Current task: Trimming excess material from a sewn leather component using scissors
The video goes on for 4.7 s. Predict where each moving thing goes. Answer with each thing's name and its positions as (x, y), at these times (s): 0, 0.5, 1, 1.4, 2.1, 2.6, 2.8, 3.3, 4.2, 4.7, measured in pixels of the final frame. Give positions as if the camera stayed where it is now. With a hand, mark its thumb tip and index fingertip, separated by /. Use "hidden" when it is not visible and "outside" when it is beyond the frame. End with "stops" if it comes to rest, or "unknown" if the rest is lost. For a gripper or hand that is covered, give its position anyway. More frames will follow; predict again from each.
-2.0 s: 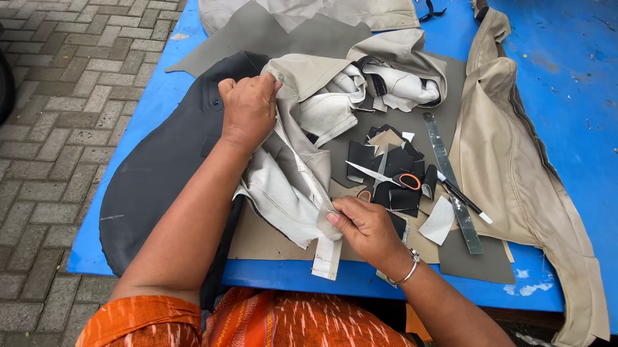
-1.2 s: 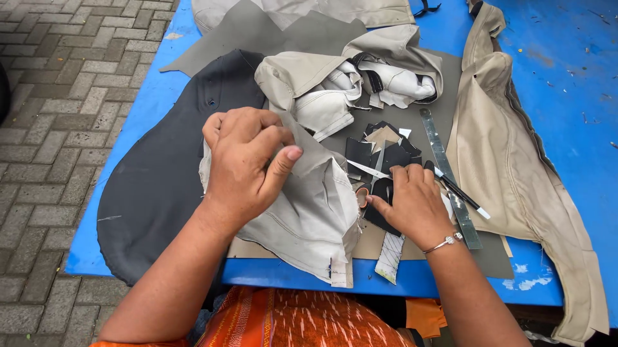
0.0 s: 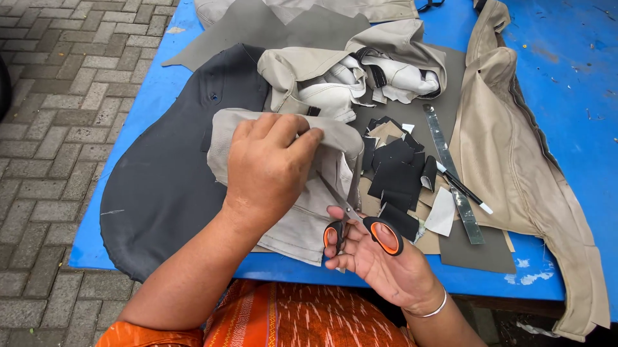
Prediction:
light grey sewn leather cover with black Velcro: (295, 173) (286, 162) (286, 159) (290, 160) (288, 159) (290, 162) (291, 162) (293, 167) (284, 169) (281, 167)
scissors with black and orange handles: (353, 216) (361, 211) (357, 217) (361, 218) (359, 217) (364, 216) (360, 222) (363, 217) (346, 219) (341, 220)
left hand: (309, 131)/(316, 133) (322, 188)/(338, 189) (321, 188)/(340, 190) (331, 200)/(343, 200) (341, 201)/(347, 194) (344, 206)/(355, 209) (347, 207)/(353, 205) (342, 224)/(357, 224) (340, 192)/(341, 213) (336, 193)/(329, 200)
right hand: (378, 224)/(328, 213) (371, 218)/(343, 206) (358, 232)/(343, 214) (365, 228)/(343, 215) (362, 228)/(344, 213) (370, 229)/(349, 215) (364, 234)/(349, 220) (364, 227)/(354, 214) (342, 226)/(332, 214) (332, 228)/(334, 195)

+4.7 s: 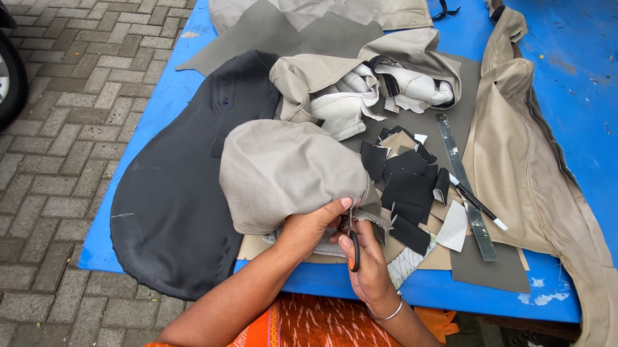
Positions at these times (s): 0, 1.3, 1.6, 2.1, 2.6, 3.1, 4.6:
light grey sewn leather cover with black Velcro: (292, 173) (289, 175) (294, 172) (302, 142) (303, 135) (306, 135) (342, 142)
scissors with black and orange handles: (351, 229) (349, 224) (358, 216) (367, 175) (403, 154) (388, 159) (417, 152)
left hand: (347, 202)/(339, 209) (338, 198)/(330, 194) (350, 205)/(353, 222) (358, 161)/(340, 148) (325, 138)/(318, 121) (356, 179)/(355, 173) (309, 206)/(304, 208)
right hand: (342, 237)/(344, 204) (349, 234)/(337, 222) (360, 228)/(350, 216) (371, 183)/(359, 179) (424, 177)/(388, 165) (388, 178)/(389, 153) (420, 149)/(417, 133)

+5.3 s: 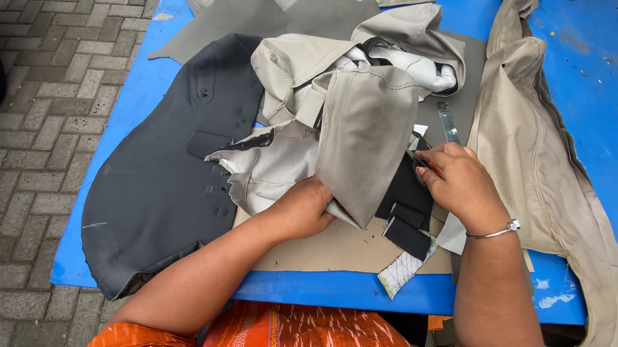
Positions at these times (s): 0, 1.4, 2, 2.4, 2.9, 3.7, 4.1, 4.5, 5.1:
light grey sewn leather cover with black Velcro: (340, 145) (316, 157) (306, 158) (305, 158) (302, 155) (308, 154) (310, 148) (301, 137) (277, 150)
scissors with black and orange handles: (419, 162) (431, 173) (431, 173) (431, 173) (431, 173) (404, 172) (412, 174) (440, 145) (345, 182)
left hand: (333, 211)/(344, 190) (333, 189)/(335, 206) (359, 194)/(352, 207) (348, 188)/(335, 214) (337, 172)/(328, 198) (344, 166)/(320, 159) (313, 161)/(303, 151) (285, 146)/(274, 126) (313, 158)/(310, 147)
right hand: (420, 170)/(416, 156) (371, 174)/(367, 162) (362, 174)/(358, 171) (356, 170)/(355, 167) (418, 150)/(410, 138) (400, 186)/(410, 155) (413, 190)/(415, 159) (440, 176)/(435, 141) (356, 194)/(332, 185)

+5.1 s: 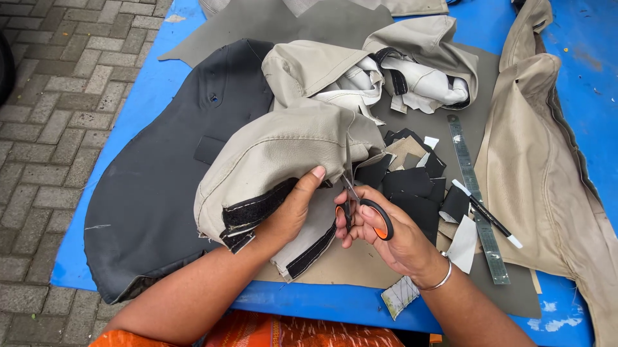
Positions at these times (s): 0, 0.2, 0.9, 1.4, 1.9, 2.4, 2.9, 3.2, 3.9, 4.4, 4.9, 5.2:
light grey sewn leather cover with black Velcro: (285, 159) (290, 160) (293, 162) (293, 163) (294, 168) (293, 173) (297, 174) (302, 170) (346, 124) (338, 126) (335, 129) (333, 132)
scissors with black and orange handles: (354, 197) (361, 189) (363, 198) (363, 197) (364, 198) (364, 208) (360, 203) (368, 192) (386, 207) (366, 203) stops
left hand: (321, 170)/(318, 157) (340, 181)/(351, 196) (336, 176)/(334, 169) (348, 176)/(342, 169) (354, 179)/(334, 139) (345, 164)/(326, 140) (332, 156)/(312, 150) (326, 151)/(307, 157) (300, 165)/(319, 141) (337, 169)/(327, 141) (333, 180)/(329, 152) (335, 170)/(328, 144)
right hand: (364, 208)/(340, 197) (375, 202)/(345, 192) (367, 207)/(350, 196) (366, 208)/(352, 196) (369, 222)/(357, 206) (369, 234)/(360, 216) (363, 226)/(356, 210) (371, 213)/(365, 198) (377, 229)/(396, 206) (366, 219)/(363, 211) (369, 217)/(364, 203) (368, 226)/(364, 209)

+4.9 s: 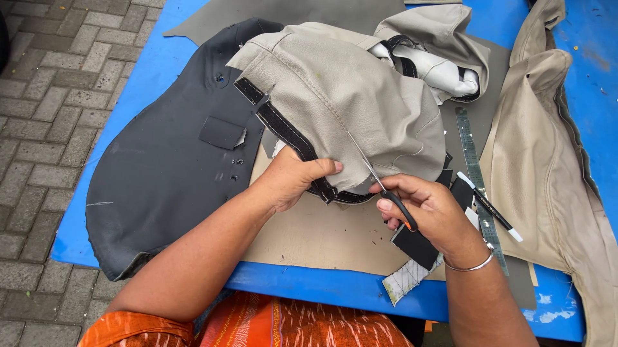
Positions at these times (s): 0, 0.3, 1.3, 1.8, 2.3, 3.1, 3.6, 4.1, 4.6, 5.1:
light grey sewn leather cover with black Velcro: (348, 114) (346, 116) (346, 117) (345, 115) (346, 117) (345, 113) (346, 115) (347, 116) (353, 140) (352, 141)
scissors with black and orange handles: (380, 183) (377, 187) (377, 189) (376, 185) (371, 182) (367, 176) (365, 175) (365, 173) (358, 193) (358, 191)
left hand: (344, 165)/(340, 137) (347, 154)/(339, 128) (352, 167)/(345, 139) (350, 166)/(342, 139) (336, 140)/(327, 120) (335, 141)/(325, 121) (338, 143)/(328, 121) (342, 151)/(333, 126) (329, 154)/(318, 143) (328, 156)/(317, 144)
right hand: (379, 202)/(373, 189) (377, 212)/(373, 195) (371, 202)/(366, 189) (372, 199)/(369, 185) (365, 196)/(361, 183) (363, 189)/(357, 178) (357, 186)/(355, 173) (360, 188)/(358, 176) (359, 212)/(359, 202) (357, 208)/(355, 196)

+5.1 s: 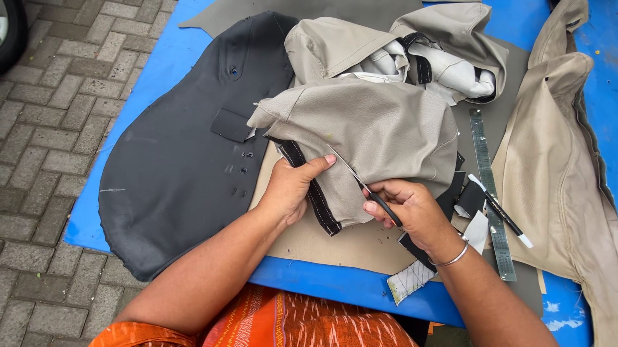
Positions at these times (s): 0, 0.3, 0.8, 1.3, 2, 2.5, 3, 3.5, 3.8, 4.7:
light grey sewn leather cover with black Velcro: (362, 140) (363, 142) (357, 130) (352, 132) (357, 143) (363, 140) (358, 133) (359, 132) (358, 132) (360, 138)
scissors with black and orange handles: (366, 190) (364, 189) (360, 188) (402, 217) (379, 156) (375, 176) (387, 190) (358, 177) (354, 174) (353, 172)
left hand: (337, 154)/(326, 142) (340, 156)/(328, 143) (316, 135)/(305, 125) (310, 143)/(304, 128) (324, 145)/(316, 141) (322, 145)/(315, 139) (315, 138)/(307, 130) (321, 141)/(316, 134) (323, 144)/(318, 136) (324, 149)/(318, 142)
right hand: (364, 208)/(362, 195) (361, 206)/(358, 191) (354, 205)/(353, 195) (410, 247)/(391, 224) (379, 174)/(366, 153) (376, 186)/(360, 181) (393, 203)/(377, 204) (357, 188)/(348, 185) (350, 184)/(343, 182) (349, 184)/(344, 182)

